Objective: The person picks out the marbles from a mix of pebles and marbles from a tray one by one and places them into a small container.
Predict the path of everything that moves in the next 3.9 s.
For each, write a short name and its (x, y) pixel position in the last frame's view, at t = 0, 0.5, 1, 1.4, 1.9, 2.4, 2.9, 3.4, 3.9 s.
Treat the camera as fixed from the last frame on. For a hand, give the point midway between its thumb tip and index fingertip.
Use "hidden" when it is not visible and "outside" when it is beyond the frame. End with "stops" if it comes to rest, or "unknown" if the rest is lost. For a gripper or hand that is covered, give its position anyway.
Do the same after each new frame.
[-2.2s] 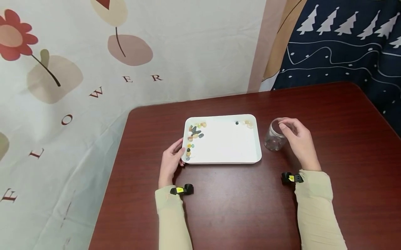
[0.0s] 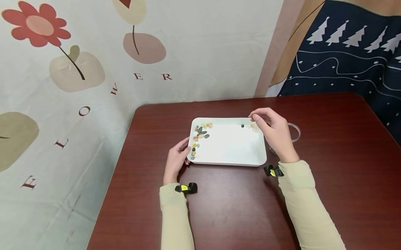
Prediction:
right hand: (248, 115) (231, 111) (218, 114) (210, 120) (203, 126) (199, 127) (201, 129) (203, 130) (201, 125)

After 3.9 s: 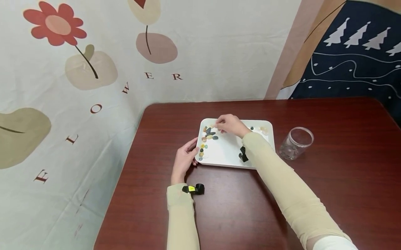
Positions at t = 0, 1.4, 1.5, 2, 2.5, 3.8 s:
yellow glass marble: hidden (243, 119) (248, 119) (267, 121) (288, 124) hidden
right hand: (210, 126) (236, 120) (240, 120) (261, 122) (282, 124) (295, 131)

